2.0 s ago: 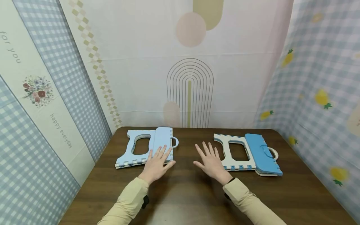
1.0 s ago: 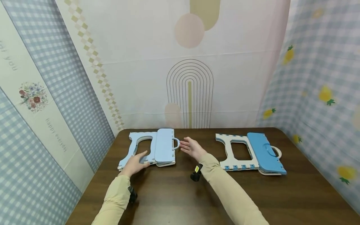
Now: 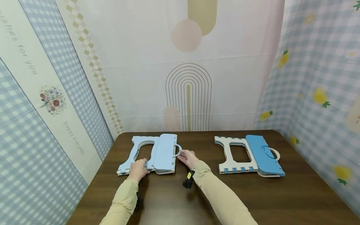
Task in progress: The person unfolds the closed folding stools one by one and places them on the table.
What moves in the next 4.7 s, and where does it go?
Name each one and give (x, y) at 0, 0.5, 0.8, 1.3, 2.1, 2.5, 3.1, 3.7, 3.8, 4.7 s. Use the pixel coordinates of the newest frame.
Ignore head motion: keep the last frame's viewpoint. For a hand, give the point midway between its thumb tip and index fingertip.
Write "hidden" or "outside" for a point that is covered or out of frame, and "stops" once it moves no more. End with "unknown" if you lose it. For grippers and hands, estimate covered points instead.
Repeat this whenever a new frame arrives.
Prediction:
light blue and white folding stool: (150, 154) (155, 148) (160, 144) (164, 143) (167, 143) (166, 144) (169, 141) (171, 138) stops
left hand: (150, 166) (153, 162) (154, 159) (161, 157) (168, 157) (170, 158) (173, 154) (175, 152) stops
right hand: (180, 150) (180, 137) (180, 129) (176, 120) (171, 115) (167, 116) (167, 113) (179, 119) (180, 125) (175, 157)

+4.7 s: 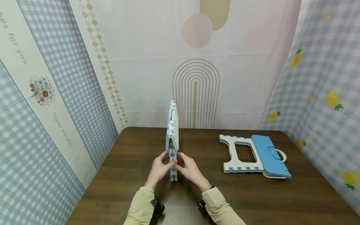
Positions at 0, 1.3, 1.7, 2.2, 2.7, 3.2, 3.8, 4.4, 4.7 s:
left hand: (176, 155) (173, 156) (172, 156) (169, 155) (165, 154) (163, 154) (159, 151) (167, 119) (168, 120)
right hand: (174, 159) (178, 159) (181, 158) (182, 157) (183, 157) (184, 156) (191, 149) (169, 117) (171, 118)

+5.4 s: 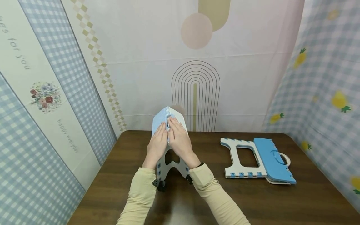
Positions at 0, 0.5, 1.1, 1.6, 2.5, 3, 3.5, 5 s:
light blue and white folding stool: (170, 144) (171, 145) (171, 146) (171, 146) (171, 147) (170, 145) (172, 145) (181, 145)
right hand: (171, 123) (172, 125) (173, 126) (174, 128) (173, 130) (172, 130) (172, 129) (315, 155)

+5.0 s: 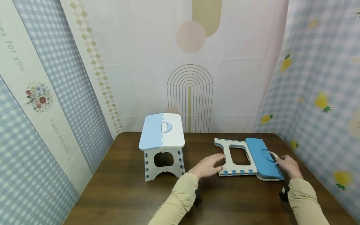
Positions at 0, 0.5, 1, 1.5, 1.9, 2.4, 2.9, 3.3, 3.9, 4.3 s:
bright blue and white folding stool: (249, 158) (249, 158) (249, 158) (249, 157) (250, 150) (246, 143) (240, 141) (236, 140) (232, 141) (228, 142)
left hand: (225, 161) (237, 168) (240, 173) (237, 169) (237, 168) (234, 163) (231, 162) (229, 162) stops

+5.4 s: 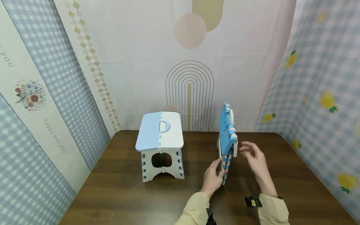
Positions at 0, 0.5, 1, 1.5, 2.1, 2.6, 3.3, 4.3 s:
left hand: (225, 164) (225, 163) (226, 164) (219, 162) (213, 159) (205, 145) (226, 127) unknown
right hand: (242, 146) (228, 161) (232, 161) (236, 161) (241, 159) (249, 152) (231, 131) unknown

